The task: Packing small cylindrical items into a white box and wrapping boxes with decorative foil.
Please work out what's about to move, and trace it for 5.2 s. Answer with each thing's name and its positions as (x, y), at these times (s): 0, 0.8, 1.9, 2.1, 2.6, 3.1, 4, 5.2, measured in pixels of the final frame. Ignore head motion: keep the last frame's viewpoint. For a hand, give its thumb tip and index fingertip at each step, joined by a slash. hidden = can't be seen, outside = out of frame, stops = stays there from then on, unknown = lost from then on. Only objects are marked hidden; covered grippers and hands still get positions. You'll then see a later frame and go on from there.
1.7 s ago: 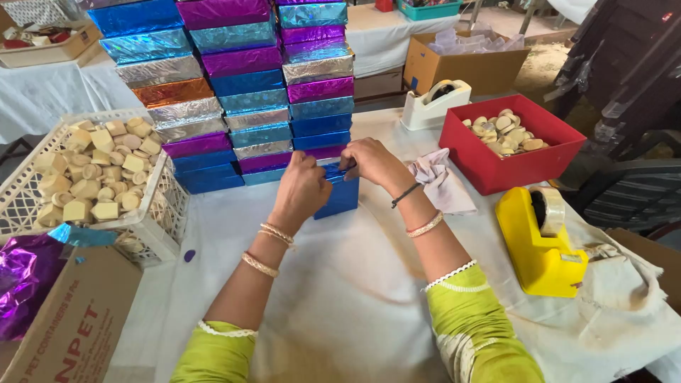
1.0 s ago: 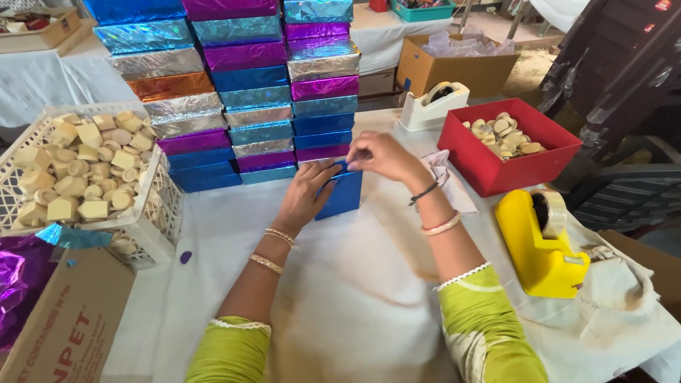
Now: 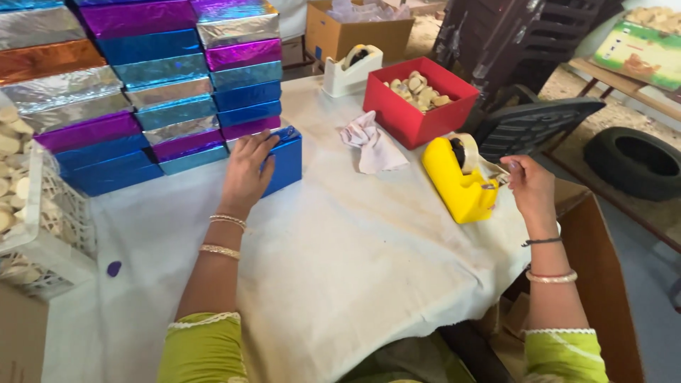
strip of clear tape: (492, 167) (490, 168) (489, 175) (490, 176) (496, 190) (498, 194) (315, 151) (285, 135)
right hand: (509, 164)/(501, 162) (496, 174)/(494, 176) (498, 185)/(503, 183) (500, 186)/(506, 185) (500, 198)/(508, 197) (502, 200)/(507, 202) (315, 147)/(320, 142) (288, 139)/(288, 113)

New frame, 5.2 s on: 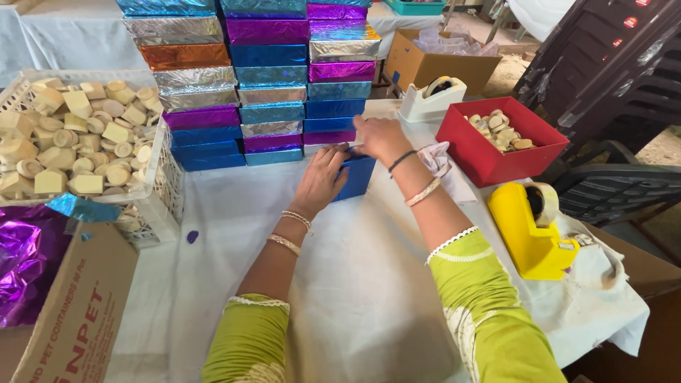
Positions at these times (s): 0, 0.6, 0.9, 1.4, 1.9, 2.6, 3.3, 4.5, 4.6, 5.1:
blue foil-wrapped box: (352, 174) (348, 173) (349, 170) (337, 156) (316, 156) (323, 145) (349, 144) (344, 18) (346, 17) (351, 25)
left hand: (347, 171)/(347, 156) (343, 170)/(345, 155) (345, 171)/(334, 142) (335, 175)/(334, 149) (331, 175)/(333, 152) (335, 177)/(351, 165) (339, 175)/(351, 170) (318, 171)/(319, 143) (318, 172)/(319, 144) (317, 156)/(312, 148)
right hand: (356, 150)/(361, 127) (351, 150)/(364, 140) (366, 137)/(367, 143) (362, 130)/(351, 150) (347, 140)/(344, 141) (358, 126)/(348, 143) (369, 134)/(362, 139) (350, 18)/(352, 45) (351, 17)/(353, 48) (345, 103)/(345, 92)

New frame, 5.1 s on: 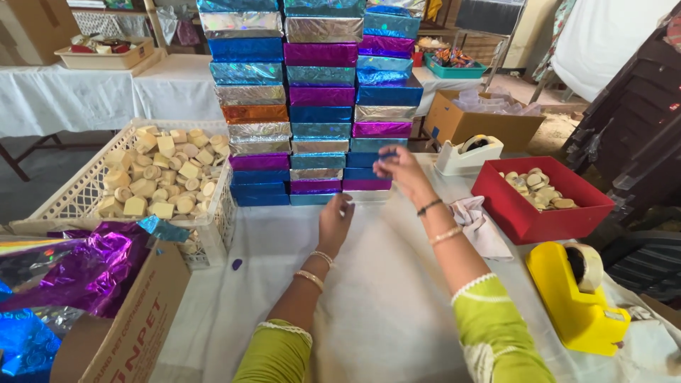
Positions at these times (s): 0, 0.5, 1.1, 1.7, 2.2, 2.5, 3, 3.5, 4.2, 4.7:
left hand: (353, 207)/(349, 199) (354, 208)/(358, 204) (368, 207)/(369, 201) (213, 159)/(223, 139) (202, 206)/(186, 221) (206, 197)/(203, 215) (200, 193)/(211, 184) (211, 181)/(209, 176) (225, 198)/(219, 196) (215, 198)/(209, 199)
right hand: (382, 161)/(382, 151) (365, 201)/(361, 193) (382, 192)/(381, 186) (373, 221)/(371, 219) stops

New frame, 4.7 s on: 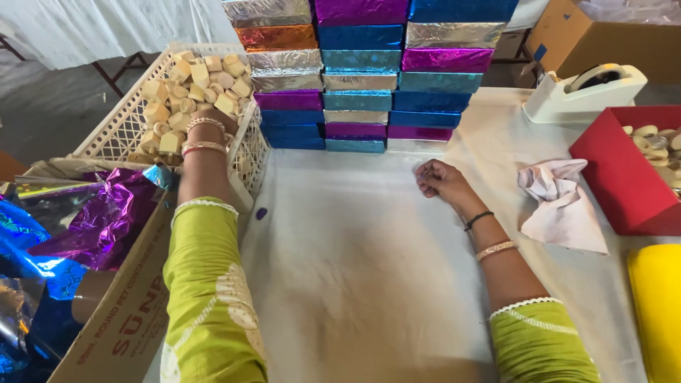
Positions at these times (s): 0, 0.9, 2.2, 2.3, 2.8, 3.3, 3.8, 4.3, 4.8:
left hand: (242, 133)/(238, 133) (270, 109)/(261, 95) (197, 143)/(173, 136) (207, 150)/(184, 144) (223, 147)/(214, 149) (237, 132)/(227, 149) (221, 138)/(212, 138) (222, 144)/(214, 144) (220, 148)/(211, 137)

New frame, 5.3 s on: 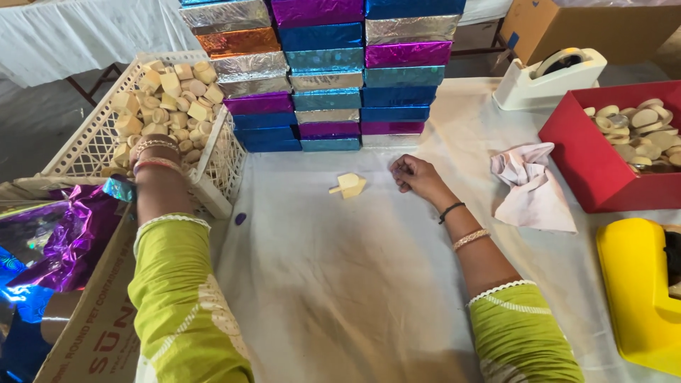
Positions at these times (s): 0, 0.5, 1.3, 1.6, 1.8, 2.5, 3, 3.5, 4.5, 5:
faceted wooden spinning top: hidden hidden (305, 192) (323, 188) stops
left hand: (191, 177)/(175, 169) (179, 165)/(161, 160) (319, 186)/(319, 178) (324, 148)/(322, 147) (344, 158)/(337, 158) (349, 168)/(346, 170) (350, 164)/(350, 162) (329, 152)/(327, 143) (224, 144)/(217, 151) (206, 158)/(200, 166)
right hand: (394, 171)/(393, 171) (394, 172)/(392, 171) (391, 168)/(390, 168) (389, 168)/(388, 167) (389, 167)/(385, 165) (567, 91)/(573, 87) (605, 126)/(616, 117) (620, 120)/(645, 109) (507, 112)/(508, 117) (484, 126)/(486, 129)

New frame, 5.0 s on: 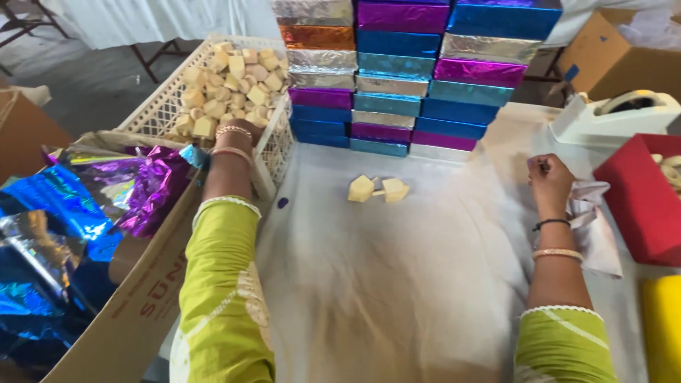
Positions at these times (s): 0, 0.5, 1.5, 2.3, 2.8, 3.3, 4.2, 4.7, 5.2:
round wooden piece: hidden hidden hidden (460, 177) (488, 213) stops
round wooden piece: hidden hidden hidden (387, 160) (416, 173) (412, 169) (416, 169) (409, 147) hidden
round wooden piece: hidden hidden hidden hidden hidden (443, 190) (450, 182) (418, 168) hidden
left hand: (252, 141)/(245, 147) (261, 146)/(255, 151) (258, 134)/(267, 123) (395, 175)/(401, 153) (431, 187)/(428, 180) (428, 177)/(424, 172) (431, 178)/(429, 170) (418, 151)/(416, 140) (426, 153)/(424, 141)
right hand: (531, 158)/(533, 161) (529, 162)/(531, 165) (527, 166)/(528, 168) (434, 173)/(425, 163) (435, 193)/(430, 192) (431, 207)/(432, 201) (438, 201)/(436, 186) (430, 140)/(397, 160) (424, 150)/(405, 147)

